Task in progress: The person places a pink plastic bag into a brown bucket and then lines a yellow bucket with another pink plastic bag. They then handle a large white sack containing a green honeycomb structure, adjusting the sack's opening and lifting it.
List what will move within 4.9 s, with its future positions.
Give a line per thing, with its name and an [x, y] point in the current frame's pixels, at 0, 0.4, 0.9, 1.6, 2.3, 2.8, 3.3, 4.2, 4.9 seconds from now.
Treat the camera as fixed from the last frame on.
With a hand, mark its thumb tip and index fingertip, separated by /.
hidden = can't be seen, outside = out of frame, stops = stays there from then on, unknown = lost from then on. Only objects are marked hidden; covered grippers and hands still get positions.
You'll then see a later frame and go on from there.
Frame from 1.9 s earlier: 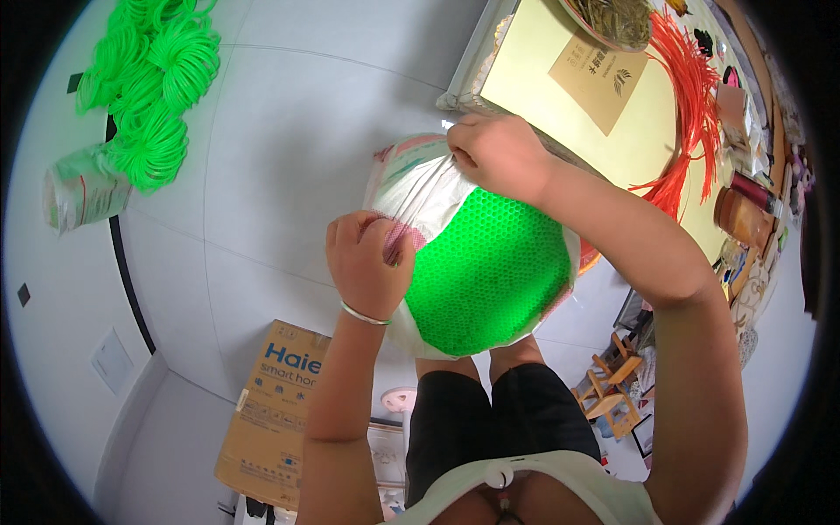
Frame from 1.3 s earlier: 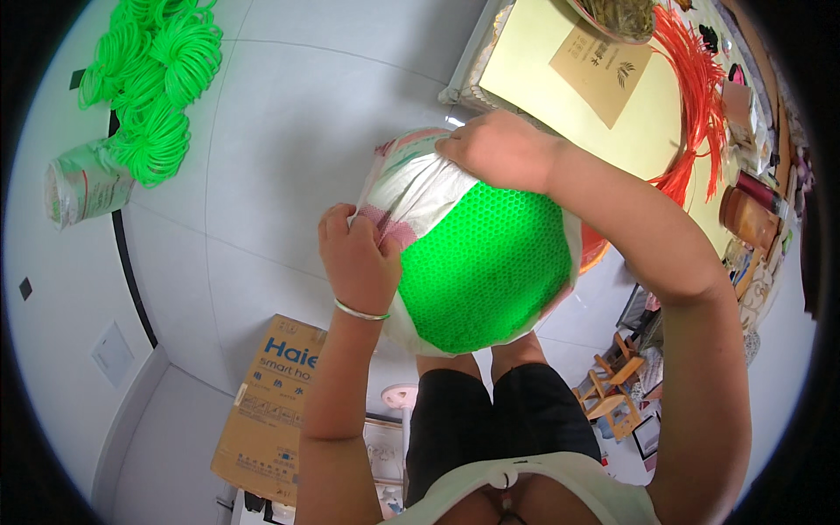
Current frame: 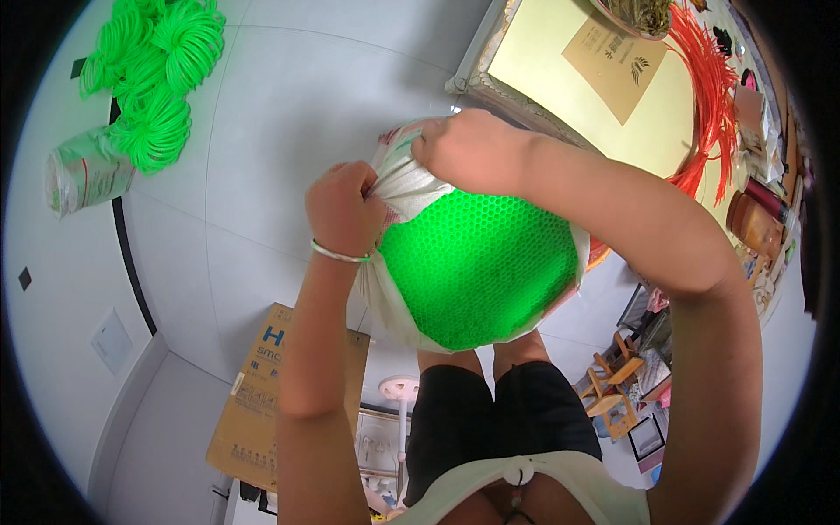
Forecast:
white woven sack of green honeycomb tubes: [475, 236] [473, 241] [472, 239] [475, 240] [465, 244] [462, 239] [444, 230] stops
left hand: [360, 199]/[367, 183] [364, 193]/[372, 168] [375, 176]/[391, 158] [366, 175]/[381, 154] [353, 185]/[366, 159] [339, 186]/[355, 159] [325, 179]/[343, 152] [318, 206]/[336, 204] [318, 196]/[348, 191]
right hand: [445, 161]/[441, 150] [442, 138]/[433, 136] [452, 150]/[441, 142] [487, 136]/[477, 128] [560, 257]/[547, 255] [548, 277]/[540, 279] [497, 300]/[491, 295] [347, 303]/[351, 287] [337, 283]/[339, 276]

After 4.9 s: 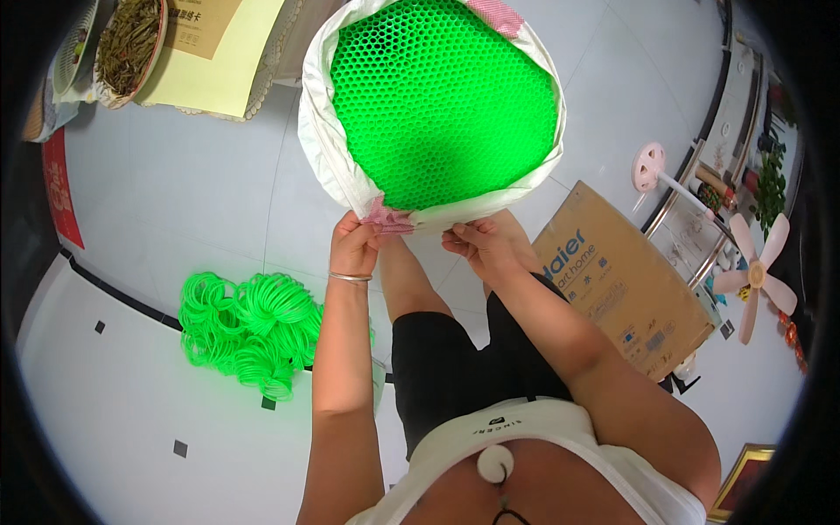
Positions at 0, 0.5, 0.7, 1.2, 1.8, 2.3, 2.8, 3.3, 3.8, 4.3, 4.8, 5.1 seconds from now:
white woven sack of green honeycomb tubes: [433, 112] [442, 114] [441, 116] [441, 117] [440, 114] [438, 114] [426, 117] [427, 116] [415, 118] [423, 118] stops
left hand: [374, 229]/[378, 199] [385, 220]/[385, 204] [387, 220]/[389, 205] [392, 226]/[398, 210] [339, 184]/[335, 179] [339, 161]/[338, 157] [328, 155]/[332, 157] [325, 158]/[331, 159] [324, 165]/[314, 164] stops
right hand: [458, 227]/[453, 223] [457, 228]/[456, 210] [454, 228]/[453, 214] [448, 218]/[448, 207] [439, 206]/[431, 199] [389, 223]/[379, 209] [372, 204]/[357, 189] [361, 206]/[361, 187] [357, 206]/[349, 185] [339, 217]/[347, 182] [357, 207]/[350, 192] [352, 207]/[350, 196]

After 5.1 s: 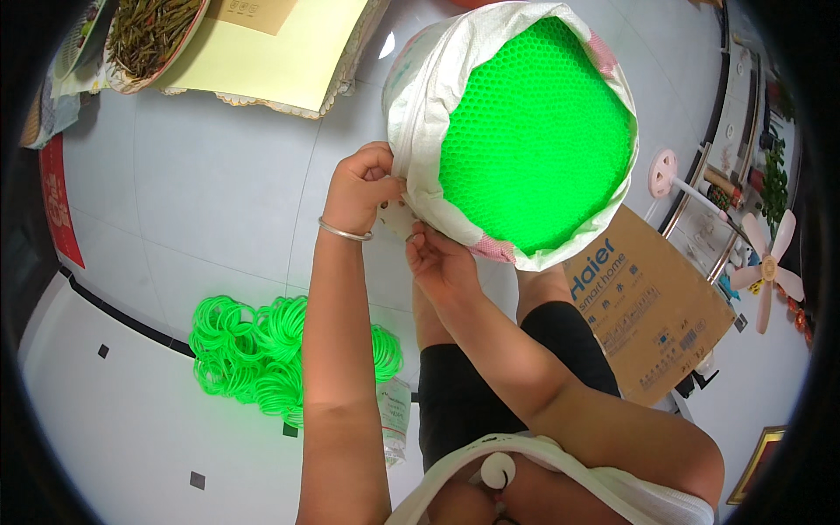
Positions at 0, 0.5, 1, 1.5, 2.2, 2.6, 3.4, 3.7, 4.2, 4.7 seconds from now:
white woven sack of green honeycomb tubes: [513, 135] [514, 133] [496, 144] [483, 141] [470, 142] [472, 142] [471, 142] [474, 139] [493, 138] [496, 139]
left hand: [403, 186]/[395, 178] [414, 178]/[407, 167] [415, 170]/[410, 163] [431, 154]/[413, 161] [420, 150]/[410, 153] [426, 146]/[405, 147] [420, 143]/[408, 133] [402, 141]/[396, 138] [403, 142]/[399, 144] [411, 146]/[415, 157]
right hand: [431, 227]/[427, 215] [424, 231]/[419, 232] [449, 91]/[445, 86] [446, 96]/[428, 87] [437, 105]/[419, 97] [440, 107]/[424, 100] [434, 116]/[418, 105] [417, 109]/[411, 104] [412, 102]/[404, 104] [413, 97]/[411, 91]

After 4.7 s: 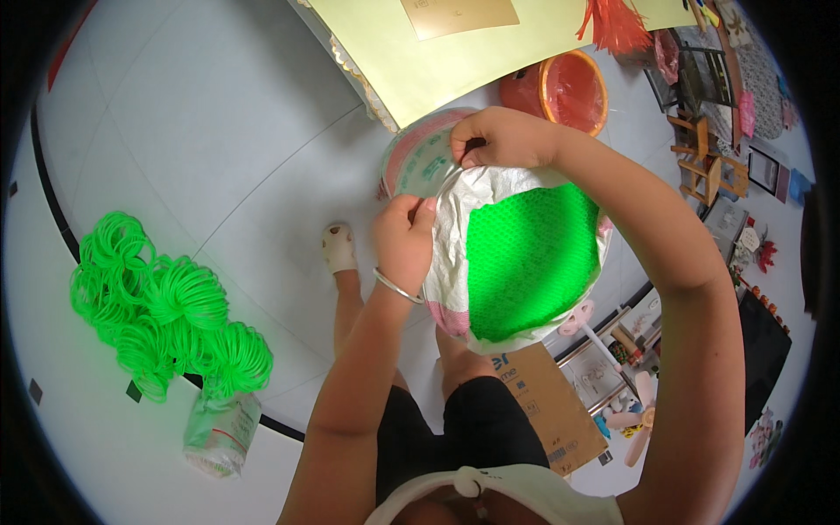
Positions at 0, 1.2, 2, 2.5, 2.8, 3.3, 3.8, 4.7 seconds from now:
white woven sack of green honeycomb tubes: [501, 236] [507, 227] [525, 234] [541, 238] [532, 233] [510, 227] [511, 238] [486, 228]
left hand: [430, 202]/[424, 213] [433, 182]/[421, 200] [513, 145]/[493, 147] [509, 153]/[501, 137] [499, 131]/[497, 133] [474, 123]/[470, 126] [492, 132]/[483, 136] [421, 118]/[412, 132]
right hand: [464, 168]/[463, 161] [551, 142]/[560, 150] [591, 189]/[585, 197] [589, 213]/[583, 212] [579, 217]/[576, 208] [565, 200]/[563, 199] [554, 264]/[547, 262] [518, 304]/[505, 300]

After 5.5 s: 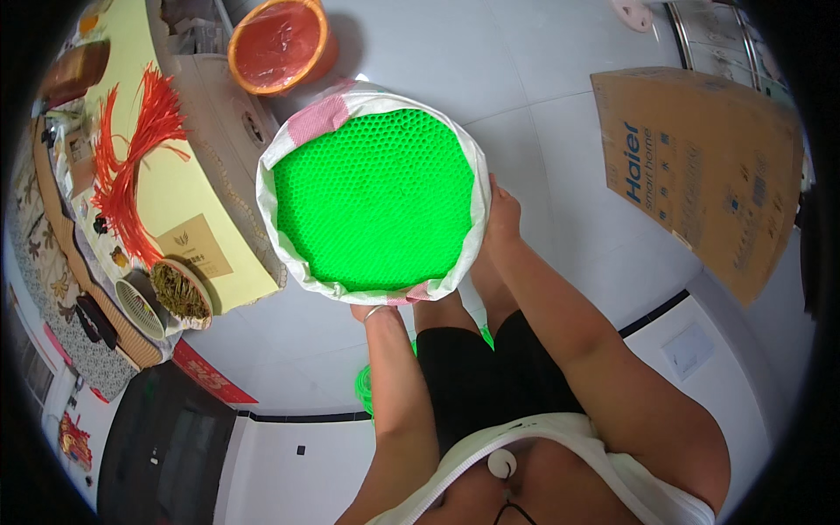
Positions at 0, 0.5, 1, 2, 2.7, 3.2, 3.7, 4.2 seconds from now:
white woven sack of green honeycomb tubes: [373, 194] [377, 192] [382, 189] [391, 183] [380, 185] [378, 186] [371, 188] [376, 174]
left hand: [345, 275]/[353, 260] [368, 289]/[367, 269] [383, 285]/[381, 273] [388, 257]/[382, 255] [292, 241]/[294, 234] [302, 241]/[299, 237] [284, 224]/[262, 217] [296, 219]/[255, 225]
right hand: [488, 176]/[474, 188] [480, 223]/[474, 221] [466, 249]/[461, 239] [474, 217]/[467, 216] [489, 145]/[483, 142] [472, 141]/[470, 143] [460, 148]/[456, 149] [447, 145]/[449, 153]

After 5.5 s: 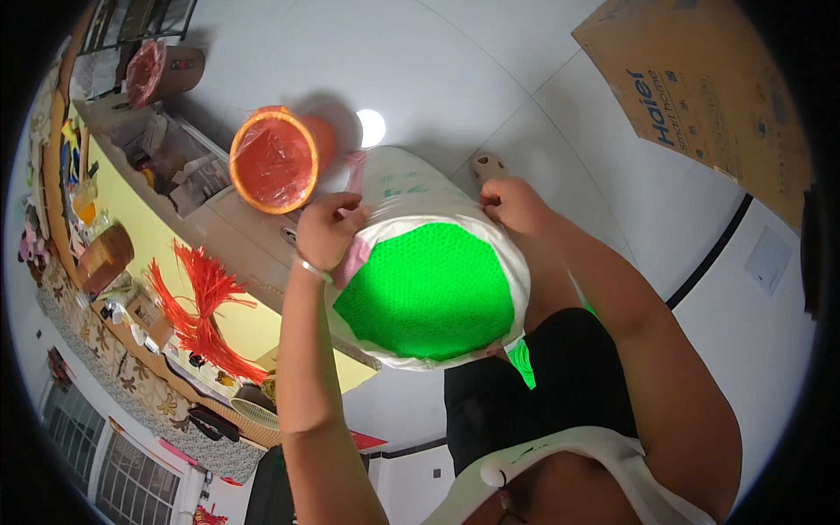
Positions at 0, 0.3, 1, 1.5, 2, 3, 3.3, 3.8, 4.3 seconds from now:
white woven sack of green honeycomb tubes: [423, 265] [436, 250] [418, 248] [405, 256] [406, 257] [419, 254] [422, 258] [414, 261] [387, 283]
left hand: [365, 213]/[357, 205] [438, 204]/[428, 196] [325, 273]/[326, 260] [336, 250]/[334, 241] [346, 233]/[348, 226] [326, 255]/[326, 243] [331, 246]/[334, 259] [330, 294]/[334, 292] [360, 319]/[358, 312]
right hand: [486, 212]/[484, 207] [477, 211]/[478, 219] [469, 193]/[483, 213] [472, 195]/[477, 215] [468, 197]/[479, 217] [458, 189]/[473, 209] [459, 186]/[473, 206] [450, 179]/[462, 176] [350, 219]/[347, 222]

